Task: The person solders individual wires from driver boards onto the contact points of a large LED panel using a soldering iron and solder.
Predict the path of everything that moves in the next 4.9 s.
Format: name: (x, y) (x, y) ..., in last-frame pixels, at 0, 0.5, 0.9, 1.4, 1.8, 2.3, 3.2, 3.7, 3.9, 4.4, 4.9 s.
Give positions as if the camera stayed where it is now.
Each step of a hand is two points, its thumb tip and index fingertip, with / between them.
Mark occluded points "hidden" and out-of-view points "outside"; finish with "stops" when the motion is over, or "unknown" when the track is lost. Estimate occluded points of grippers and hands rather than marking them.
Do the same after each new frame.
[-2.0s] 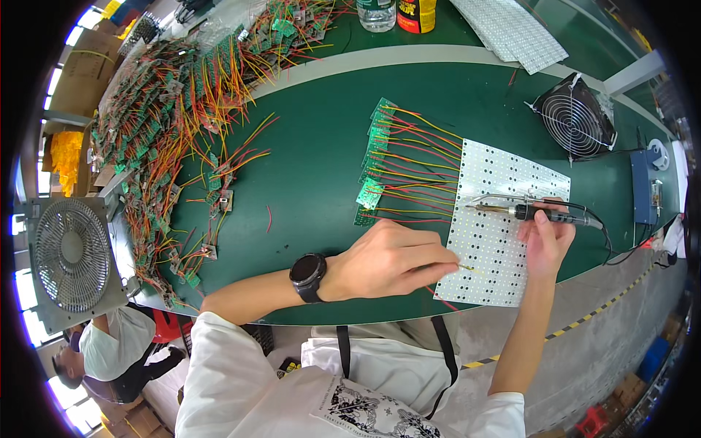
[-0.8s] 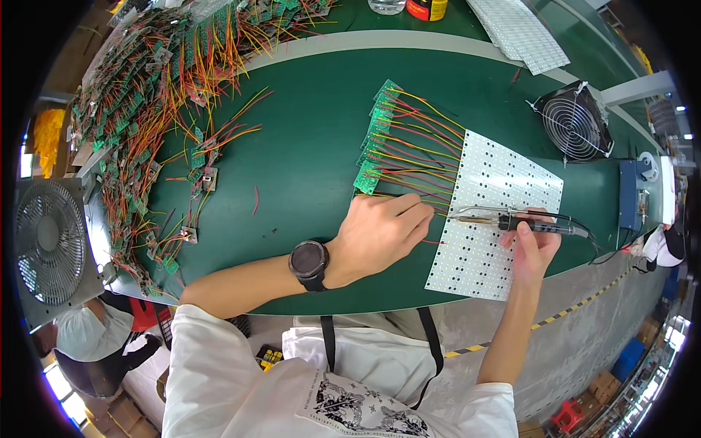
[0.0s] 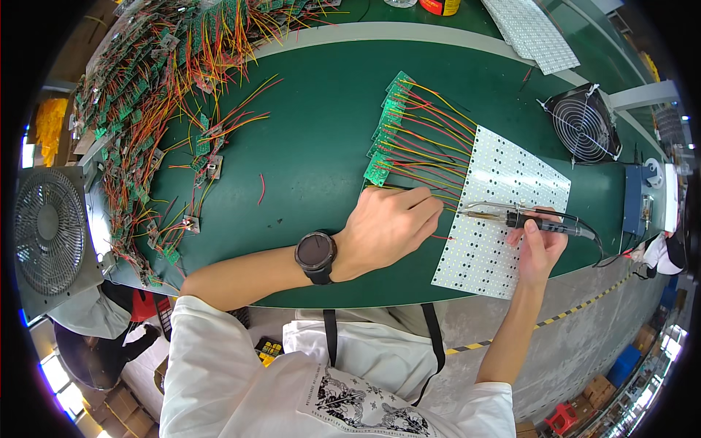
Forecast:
small green driver board with wires: (367, 186) (367, 186) (366, 185) (365, 183) (365, 185) (366, 182) (366, 183) (365, 183) (364, 184) (369, 212) (369, 212)
left hand: (431, 213)/(433, 210) (440, 210)/(436, 208) (448, 238)/(431, 223) (449, 227)/(440, 213) (434, 223)/(444, 217) (434, 223)/(439, 218) (434, 222)/(437, 218) (433, 223)/(438, 218) (433, 223)/(438, 218) (432, 237)/(451, 220) (212, 164)/(195, 171)
right hand: (528, 223)/(531, 209) (541, 218)/(540, 204) (542, 216)/(539, 204) (541, 217)/(540, 204) (536, 218)/(535, 204) (532, 223)/(532, 207) (527, 225)/(530, 211) (526, 225)/(528, 209) (539, 222)/(537, 207) (533, 213)/(533, 203) (529, 209)/(526, 204)

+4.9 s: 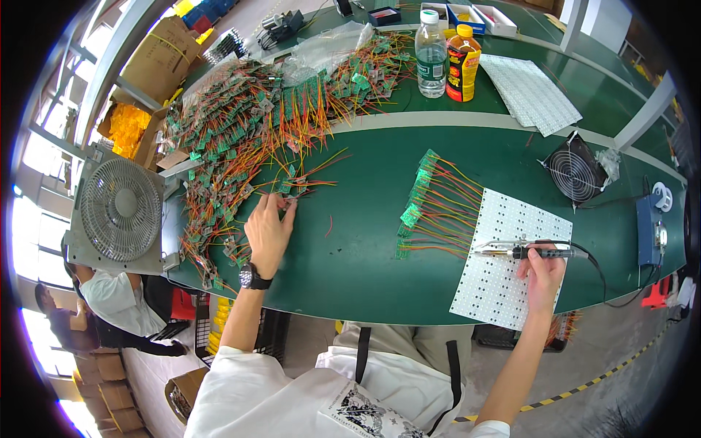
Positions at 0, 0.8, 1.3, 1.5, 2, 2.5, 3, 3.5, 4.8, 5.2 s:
soldering iron: (528, 253) (527, 253) (529, 252) (527, 251) (531, 253) (533, 254) (532, 256) (544, 262) (531, 272) (527, 273)
small green driver board with wires: (288, 203) (309, 183) (341, 244) (339, 251) (388, 269) (405, 312) hidden hidden hidden hidden
left hand: (294, 204)/(280, 205) (296, 176)/(299, 180) (335, 235)/(335, 222) (344, 248)/(350, 238) (388, 260)/(389, 255) (411, 301)/(411, 298) (447, 285)/(447, 279) (448, 293)/(454, 283) (446, 273)/(445, 267) (445, 272)/(444, 264)
right hand: (532, 251)/(531, 247) (531, 250)/(530, 247) (533, 250)/(532, 246) (531, 249)/(530, 246) (536, 251)/(535, 246) (538, 253)/(537, 246) (538, 254)/(537, 246) (548, 264)/(552, 254) (535, 273)/(537, 263) (533, 273)/(534, 262)

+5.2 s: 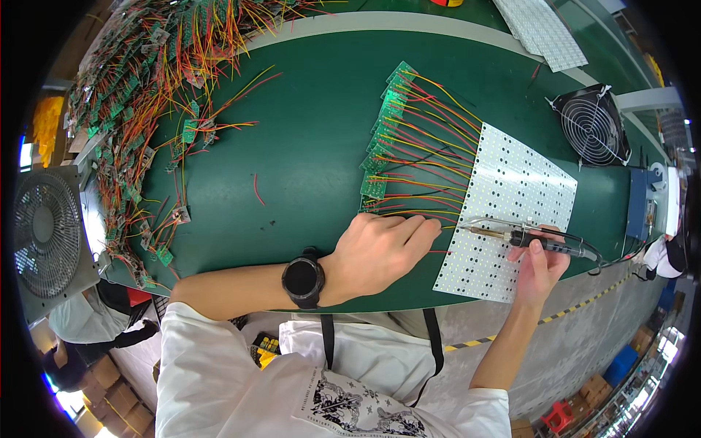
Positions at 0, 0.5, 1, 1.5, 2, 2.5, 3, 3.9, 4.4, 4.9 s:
soldering iron: (527, 240) (525, 240) (525, 240) (530, 235) (531, 236) (527, 241) (523, 242) (529, 241) (532, 225) (526, 214)
small green driver board with wires: hidden hidden hidden hidden hidden hidden hidden hidden (371, 213) (366, 242)
left hand: (425, 239)/(425, 231) (422, 239)/(424, 231) (423, 239)/(425, 231) (432, 239)/(430, 231) (438, 255)/(431, 243) (423, 242)/(441, 230) (421, 240)/(438, 229) (424, 239)/(436, 229) (433, 254)/(451, 240) (190, 201)/(169, 209)
right hand: (534, 242)/(535, 227) (532, 243)/(533, 231) (533, 240)/(534, 226) (539, 239)/(540, 225) (537, 237)/(538, 225) (535, 241)/(534, 228) (529, 244)/(531, 231) (535, 244)/(537, 227) (539, 226)/(536, 214) (534, 213)/(529, 205)

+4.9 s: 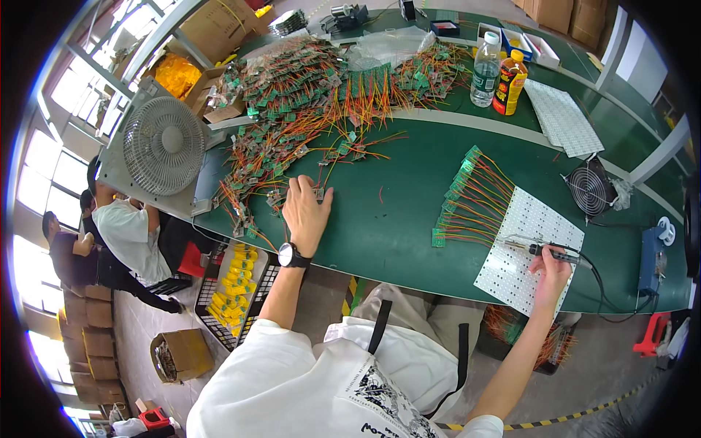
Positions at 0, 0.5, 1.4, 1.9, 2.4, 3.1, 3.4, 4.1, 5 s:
soldering iron: (542, 251) (541, 245) (542, 244) (545, 247) (552, 252) (550, 256) (550, 264) (552, 261) (557, 272)
small green driver board with wires: (319, 194) (316, 190) (346, 193) (422, 234) (450, 257) hidden hidden hidden hidden
left hand: (327, 188)/(311, 185) (319, 189)/(316, 184) (343, 175)/(350, 179) (427, 217)/(436, 204) (469, 246)/(474, 244) (479, 261)/(485, 257) (468, 258)/(481, 250) (470, 260)/(482, 246) (473, 261)/(478, 251)
right hand: (547, 248)/(545, 246) (545, 242)/(543, 240) (546, 243)/(544, 240) (548, 244)/(547, 242) (556, 249)/(554, 245) (556, 254)/(557, 249) (553, 262)/(553, 258) (557, 260)/(558, 254) (561, 271)/(563, 264)

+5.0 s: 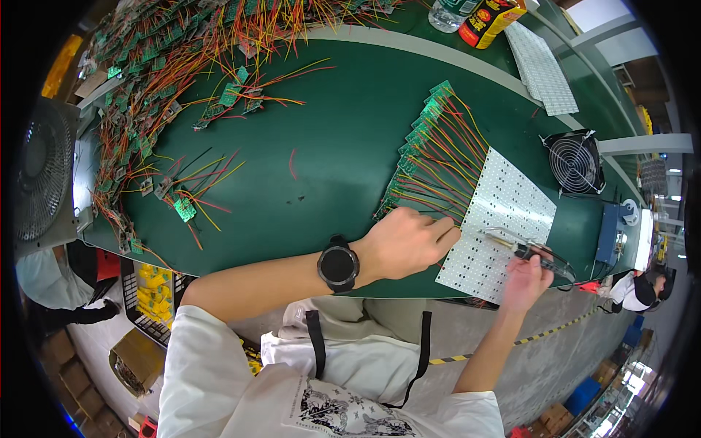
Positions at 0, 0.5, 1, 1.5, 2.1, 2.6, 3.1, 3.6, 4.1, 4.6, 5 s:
soldering iron: (530, 255) (515, 255) (514, 254) (513, 254) (516, 253) (516, 253) (519, 252) (518, 250) (515, 252) (515, 251) (517, 261)
left hand: (433, 248)/(440, 236) (431, 247)/(438, 236) (432, 246)/(438, 235) (431, 245)/(437, 234) (431, 244)/(435, 234) (433, 243)/(436, 235) (444, 267)/(436, 243) (420, 279)/(421, 265) (417, 281)/(416, 269) (435, 262)/(442, 256) (428, 244)/(439, 237)
right hand: (535, 256)/(536, 246) (519, 257)/(520, 246) (518, 257)/(520, 246) (518, 255)/(519, 245) (523, 253)/(523, 243) (522, 254)/(522, 243) (526, 253)/(525, 242) (525, 252)/(524, 240) (518, 252)/(520, 242) (519, 252)/(520, 241) (518, 263)/(527, 254)

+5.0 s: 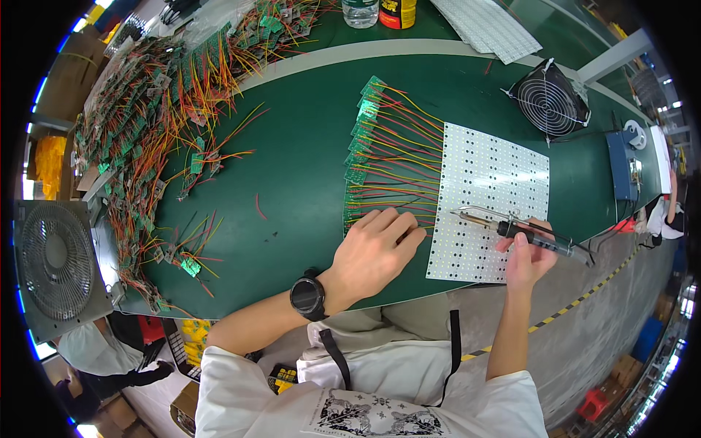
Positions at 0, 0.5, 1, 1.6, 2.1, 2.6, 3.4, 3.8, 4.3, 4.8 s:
soldering iron: (516, 232) (503, 232) (501, 232) (503, 233) (508, 221) (509, 219) (509, 217) (509, 217) (508, 220) (514, 219)
small green driver board with wires: (191, 266) (191, 266) (191, 266) (191, 266) (191, 266) (191, 266) (206, 258) (216, 273) (301, 303) hidden
left hand: (409, 242)/(417, 232) (407, 240)/(417, 230) (407, 240)/(417, 230) (407, 241)/(416, 230) (412, 237)/(418, 227) (207, 257)/(199, 254) (208, 259)/(198, 248) (223, 264)/(221, 257) (295, 283)/(303, 274) (400, 244)/(400, 242)
right hand: (517, 234)/(525, 221) (507, 232)/(510, 216) (504, 233)/(507, 219) (505, 233)/(508, 219) (514, 223)/(513, 209) (515, 218)/(513, 209) (515, 215)/(512, 206) (516, 215)/(513, 206) (516, 219)/(512, 209) (519, 219)/(518, 207)

